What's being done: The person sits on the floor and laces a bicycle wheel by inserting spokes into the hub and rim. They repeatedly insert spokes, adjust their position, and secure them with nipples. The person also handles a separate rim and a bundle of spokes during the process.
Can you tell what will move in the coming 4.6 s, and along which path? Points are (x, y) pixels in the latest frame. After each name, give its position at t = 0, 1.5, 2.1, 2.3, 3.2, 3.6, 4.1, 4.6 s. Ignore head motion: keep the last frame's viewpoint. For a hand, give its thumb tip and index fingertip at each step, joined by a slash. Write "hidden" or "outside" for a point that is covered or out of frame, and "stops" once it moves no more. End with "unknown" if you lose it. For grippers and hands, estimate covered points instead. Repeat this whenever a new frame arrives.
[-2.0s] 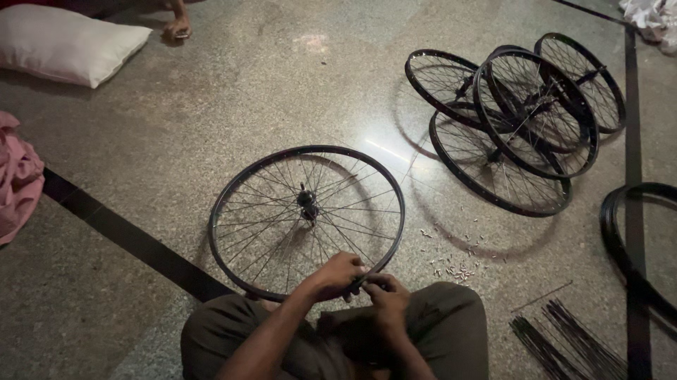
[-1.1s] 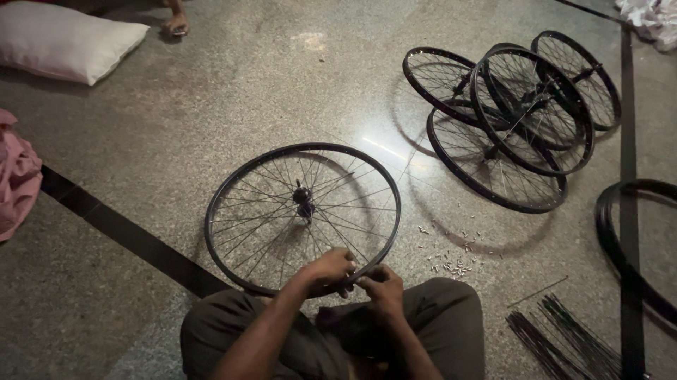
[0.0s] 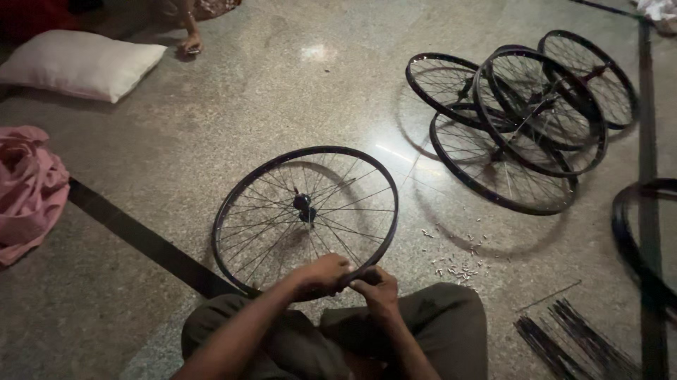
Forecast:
black spoked bicycle wheel: (305, 221) (300, 222) (296, 218) (297, 216) (298, 218) (290, 218) (279, 217) (281, 218)
left hand: (348, 270)/(343, 278) (333, 278)/(327, 283) (327, 228)/(313, 232) (328, 232)/(313, 234) (326, 224)/(322, 222) (312, 200)/(311, 195) (296, 215)/(307, 218) (318, 251)/(318, 255)
right hand: (354, 283)/(357, 277) (402, 268)/(398, 260) (397, 254)/(393, 248) (398, 252)/(395, 249) (382, 253)/(381, 255) (375, 258)/(376, 262) (364, 266)/(365, 269) (363, 264)/(361, 267)

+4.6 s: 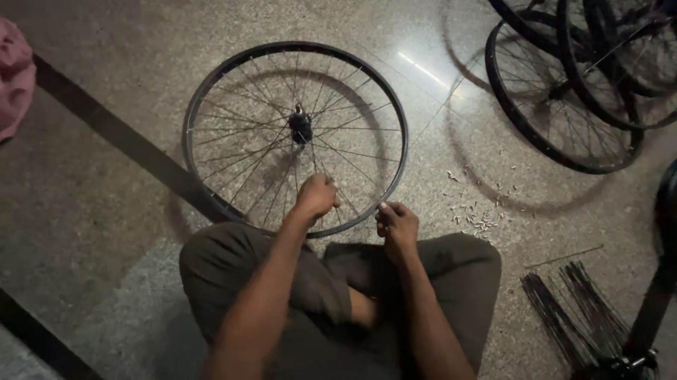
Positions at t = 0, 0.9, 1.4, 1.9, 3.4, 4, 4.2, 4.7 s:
black spoked bicycle wheel: (295, 138) (304, 142) (304, 144) (302, 148) (312, 146) stops
left hand: (334, 183)/(332, 187) (367, 196)/(362, 194) (366, 200)/(359, 197) (364, 203)/(355, 198) (363, 215)/(359, 219) (366, 222)/(358, 223) (359, 214)/(349, 200) (374, 208)/(368, 205)
right hand: (382, 205)/(379, 207) (378, 223)/(376, 214) (369, 223)/(369, 218) (370, 220)/(375, 216) (414, 208)/(415, 202) (401, 204)/(399, 202) (397, 204)/(396, 204) (391, 214)/(389, 213)

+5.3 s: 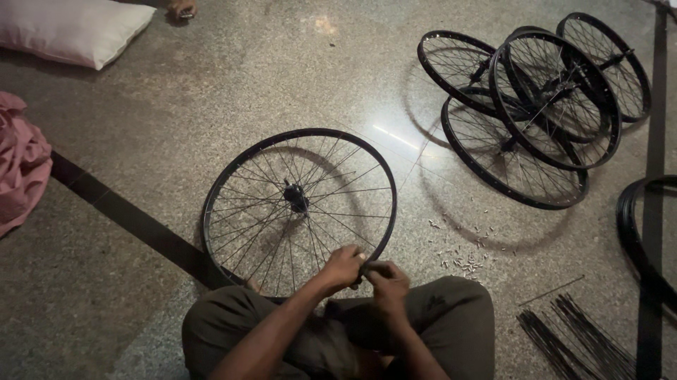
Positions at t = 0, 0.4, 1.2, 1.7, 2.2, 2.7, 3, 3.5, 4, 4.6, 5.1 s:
left hand: (364, 254)/(363, 261) (363, 254)/(363, 261) (358, 260)/(355, 268) (357, 262)/(354, 267) (357, 257)/(351, 264) (358, 264)/(351, 268) (354, 261)/(350, 267) (353, 264)/(351, 263) (351, 264)/(348, 269) (345, 263)/(332, 276) (323, 223)/(308, 224)
right hand: (369, 272)/(369, 266) (366, 272)/(366, 268) (362, 268)/(366, 265) (361, 270)/(364, 265) (363, 273)/(366, 270) (406, 253)/(403, 247) (410, 250)/(403, 246) (405, 250)/(404, 246) (397, 247)/(398, 247) (386, 244)/(385, 244) (375, 244)/(377, 243)

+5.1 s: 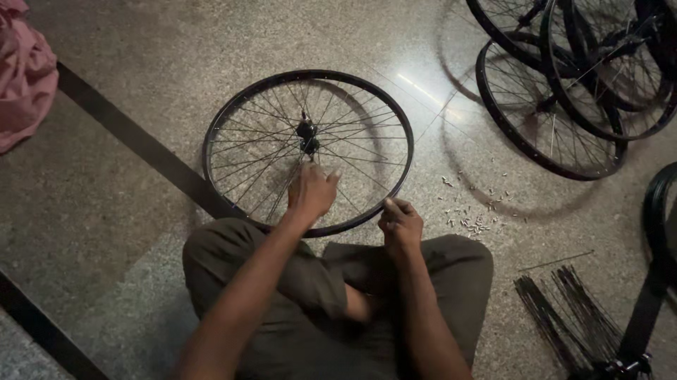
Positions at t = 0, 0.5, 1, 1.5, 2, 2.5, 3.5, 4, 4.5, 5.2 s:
black spoked bicycle wheel: (308, 151) (299, 140) (292, 134) (292, 132) (296, 144) (301, 149) (302, 147) (301, 149) stops
left hand: (336, 174)/(319, 173) (325, 160)/(319, 153) (335, 134)/(332, 159) (321, 162)/(317, 159) (330, 189)/(323, 186) (307, 222)/(298, 216) (365, 194)/(360, 191) (361, 199)/(356, 195) (363, 201)/(356, 196) (361, 202)/(355, 201)
right hand: (387, 202)/(389, 202) (369, 215)/(374, 221) (360, 222)/(366, 225) (358, 220)/(365, 225) (365, 214)/(367, 220) (364, 215)/(364, 215) (378, 214)/(382, 211) (364, 223)/(365, 220) (368, 222)/(369, 217) (363, 217)/(367, 213)

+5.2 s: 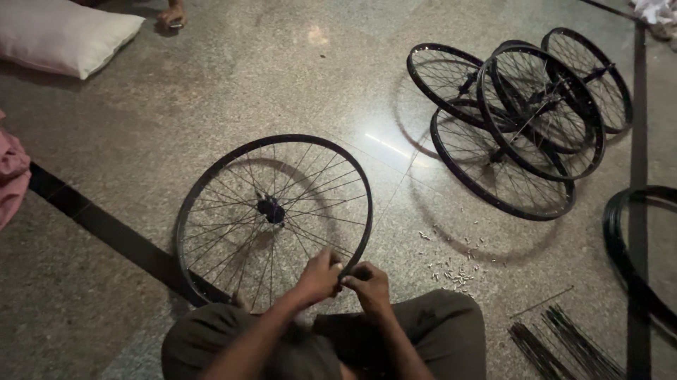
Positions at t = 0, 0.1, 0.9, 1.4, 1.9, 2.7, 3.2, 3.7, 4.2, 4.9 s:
black spoked bicycle wheel: (274, 224) (277, 222) (278, 222) (281, 221) (283, 226) (292, 224) stops
left hand: (341, 265)/(335, 264) (341, 267)/(339, 270) (346, 265)/(342, 268) (349, 266)/(345, 270) (348, 269)/(342, 279) (334, 280)/(329, 260) (351, 271)/(349, 262) (360, 265)/(359, 272) (358, 266)/(357, 273) (357, 265)/(354, 274)
right hand: (345, 279)/(349, 274) (346, 279)/(349, 274) (351, 277)/(352, 274) (386, 269)/(383, 260) (385, 261)/(385, 259) (376, 266)/(378, 261) (372, 273)/(372, 270) (366, 282)/(366, 278) (365, 283)/(364, 279) (359, 281)/(361, 278)

